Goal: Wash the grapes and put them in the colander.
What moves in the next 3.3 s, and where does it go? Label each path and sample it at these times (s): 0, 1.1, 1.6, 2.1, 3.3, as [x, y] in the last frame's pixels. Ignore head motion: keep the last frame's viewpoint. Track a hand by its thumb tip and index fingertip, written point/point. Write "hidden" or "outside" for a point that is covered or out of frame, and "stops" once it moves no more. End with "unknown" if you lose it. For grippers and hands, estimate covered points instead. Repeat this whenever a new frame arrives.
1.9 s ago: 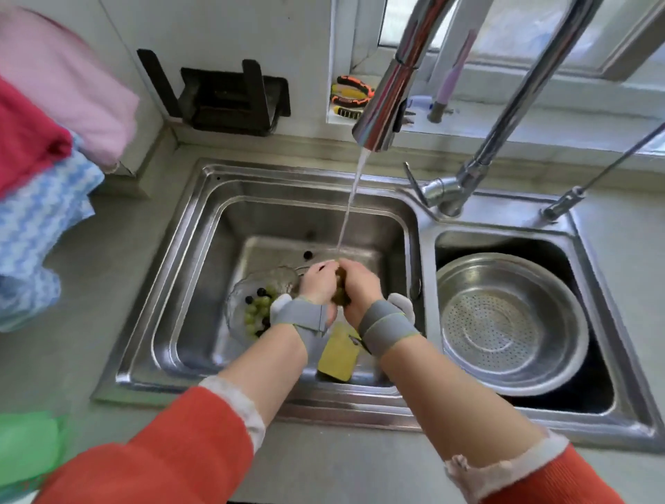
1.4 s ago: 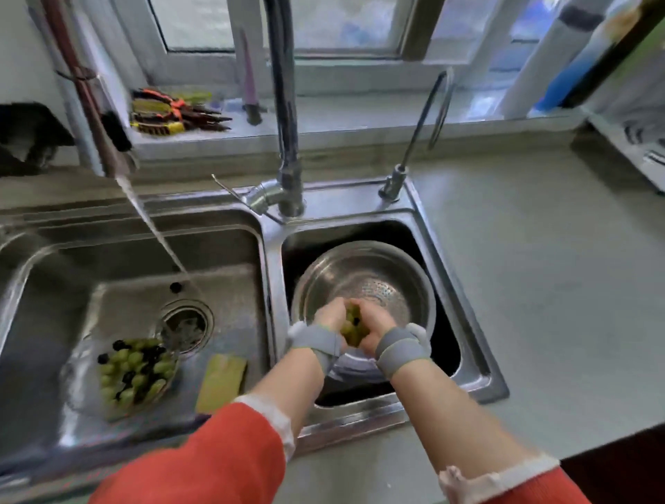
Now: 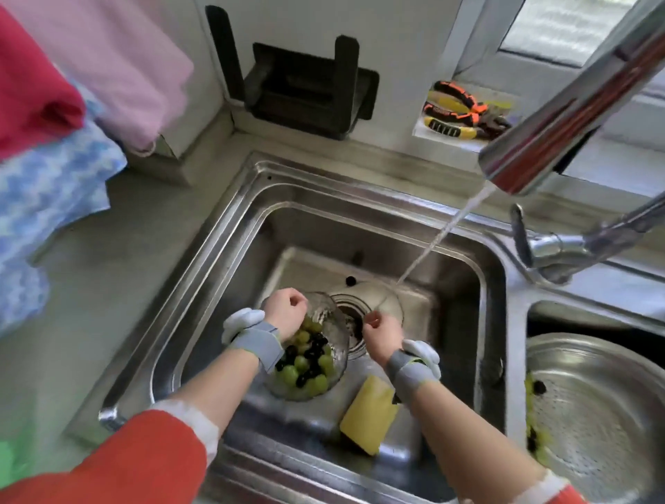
handful of green and black grapes: hidden [303, 347] [299, 359] [313, 376] [312, 361]
left hand: [303, 302]/[308, 304] [287, 330]/[274, 329] [286, 356]/[293, 369] [296, 363]/[302, 373] [307, 333]/[316, 348]
right hand: [370, 329]/[363, 325] [324, 332]/[316, 326] [313, 352]/[323, 348] [320, 359]/[322, 360] [320, 348]/[316, 339]

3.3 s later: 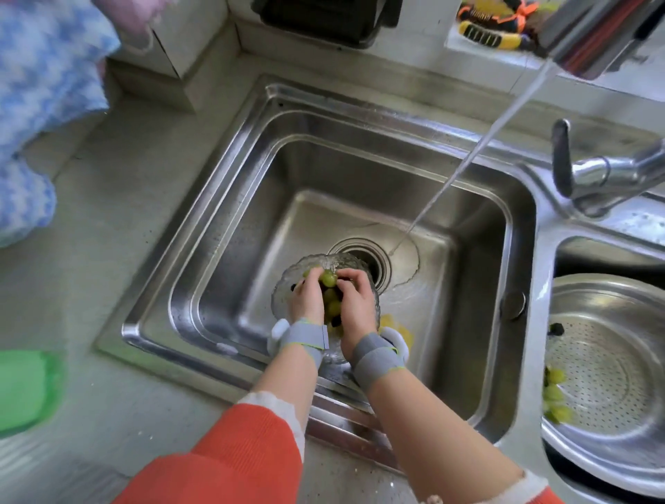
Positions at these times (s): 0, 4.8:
handful of green and black grapes: [331, 296] [404, 222]
right hand: [339, 285]/[335, 276] [411, 191]/[408, 182]

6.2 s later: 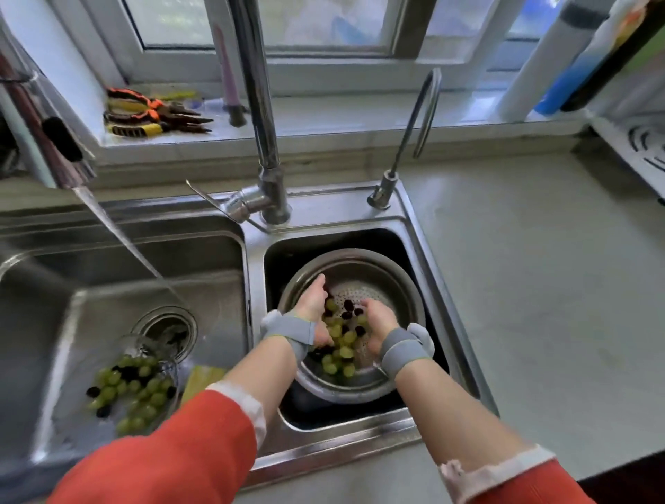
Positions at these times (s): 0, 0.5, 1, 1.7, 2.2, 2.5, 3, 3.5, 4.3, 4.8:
handful of green and black grapes: [345, 322] [317, 325] stops
handful of green and black grapes: [133, 390] [133, 390] [133, 390] [128, 421] [115, 404] [91, 402] [93, 347] [119, 264] [129, 256] [135, 262]
left hand: [329, 278]/[334, 296] [116, 338]/[133, 337] [128, 369]/[135, 349] [126, 396]/[132, 401] [129, 382]/[147, 386] [110, 380]/[132, 382] [114, 331]/[121, 333] [122, 244]/[138, 233] [133, 232]/[132, 226] [144, 246]/[141, 234]
right hand: [357, 303]/[349, 306] [151, 323]/[142, 333] [141, 380]/[136, 359] [139, 390]/[154, 389] [118, 378]/[113, 383] [95, 375]/[100, 386] [106, 320]/[104, 324] [130, 241]/[130, 239] [144, 235]/[146, 233] [156, 246]/[143, 236]

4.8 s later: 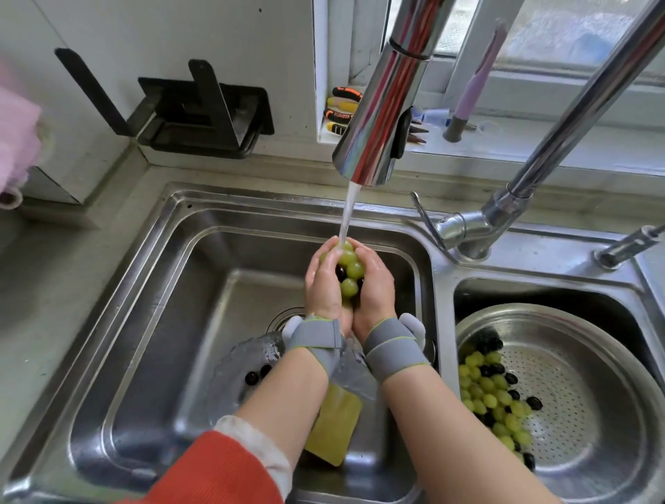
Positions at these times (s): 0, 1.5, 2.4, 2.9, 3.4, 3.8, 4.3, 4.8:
handful of green and black grapes: [348, 270] [337, 239] [345, 266] [334, 238] [338, 305] [283, 330] [441, 341] [560, 412]
left hand: [341, 252]/[342, 238] [313, 217]/[339, 206] [339, 237]/[351, 236] [333, 212]/[339, 214] [331, 281]/[340, 268] [283, 298]/[293, 303] [444, 306]/[454, 309] [579, 364]/[582, 383]
right hand: [352, 255]/[342, 241] [346, 209]/[338, 208] [350, 245]/[344, 234] [337, 216]/[332, 209] [337, 277]/[333, 268] [279, 304]/[271, 310] [437, 318]/[426, 320] [599, 388]/[563, 389]

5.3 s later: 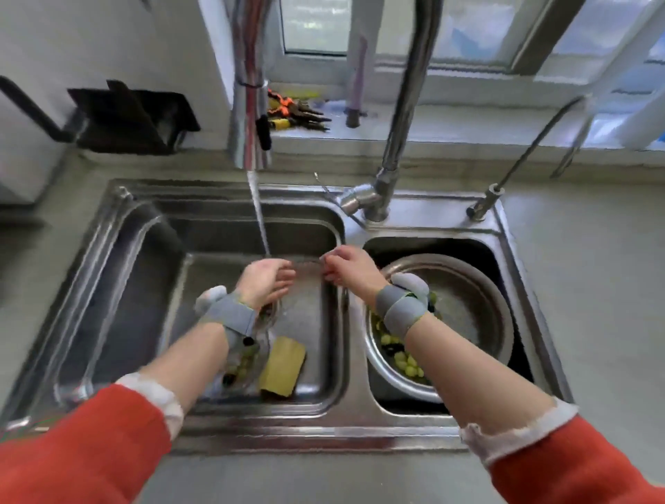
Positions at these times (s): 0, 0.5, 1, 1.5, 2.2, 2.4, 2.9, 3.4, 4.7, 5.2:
small handful of green and black grapes: [241, 364] [241, 364] [214, 368] [224, 376] [244, 254] [253, 239] [264, 235] [265, 232] hidden [274, 288]
left hand: [287, 265]/[297, 267] [212, 331]/[221, 333] [214, 354]/[227, 346] [207, 359]/[222, 352] [234, 258]/[233, 252] [250, 232]/[250, 230] [263, 218]/[272, 209] [244, 216]/[270, 207] [282, 227]/[278, 254] [257, 234]/[303, 276]
right hand: [326, 261]/[320, 267] [229, 357]/[227, 330] [226, 389]/[220, 382] [227, 391]/[237, 389] [266, 237]/[252, 244] [270, 222]/[261, 224] [267, 215]/[259, 210] [273, 215]/[265, 212] [272, 252]/[268, 259] [274, 272]/[276, 276]

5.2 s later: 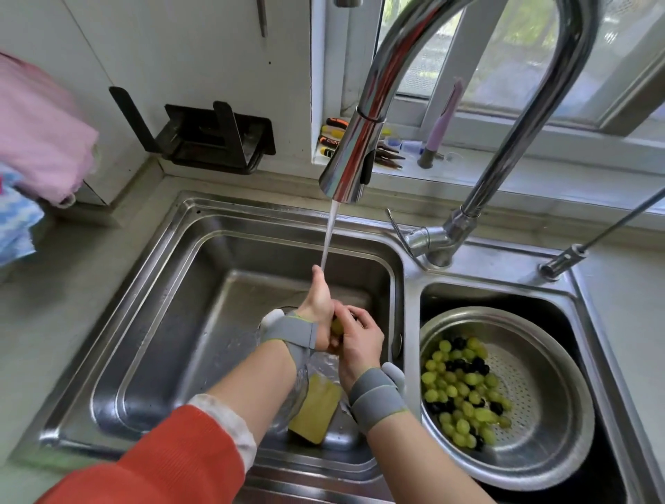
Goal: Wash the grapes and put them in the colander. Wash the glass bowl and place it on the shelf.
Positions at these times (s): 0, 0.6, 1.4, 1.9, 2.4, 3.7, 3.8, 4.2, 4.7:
clear glass bowl: [286, 393] [286, 393] [286, 393] [261, 384] [264, 335] [318, 291] [309, 288] [259, 293] [256, 325]
yellow sponge: [316, 407] [316, 407] [316, 407] [316, 407] [316, 407] [385, 310] [375, 312] [340, 338] [291, 338]
small handful of green and black grapes: [337, 327] [423, 312] hidden hidden hidden hidden hidden hidden hidden
left hand: [319, 263]/[359, 315] [353, 336]/[339, 350] [291, 330]/[284, 340] [221, 372]/[208, 375] [222, 366]/[228, 346] [292, 323]/[283, 297] [265, 316]/[265, 276] [212, 296]/[237, 247] [205, 319]/[211, 322]
right hand: [331, 307]/[334, 311] [410, 302]/[415, 301] [328, 309]/[326, 311] [303, 373]/[303, 381] [318, 340]/[323, 356] [397, 290]/[386, 297] [387, 291]/[376, 299] [344, 310]/[336, 324] [292, 324]/[287, 325]

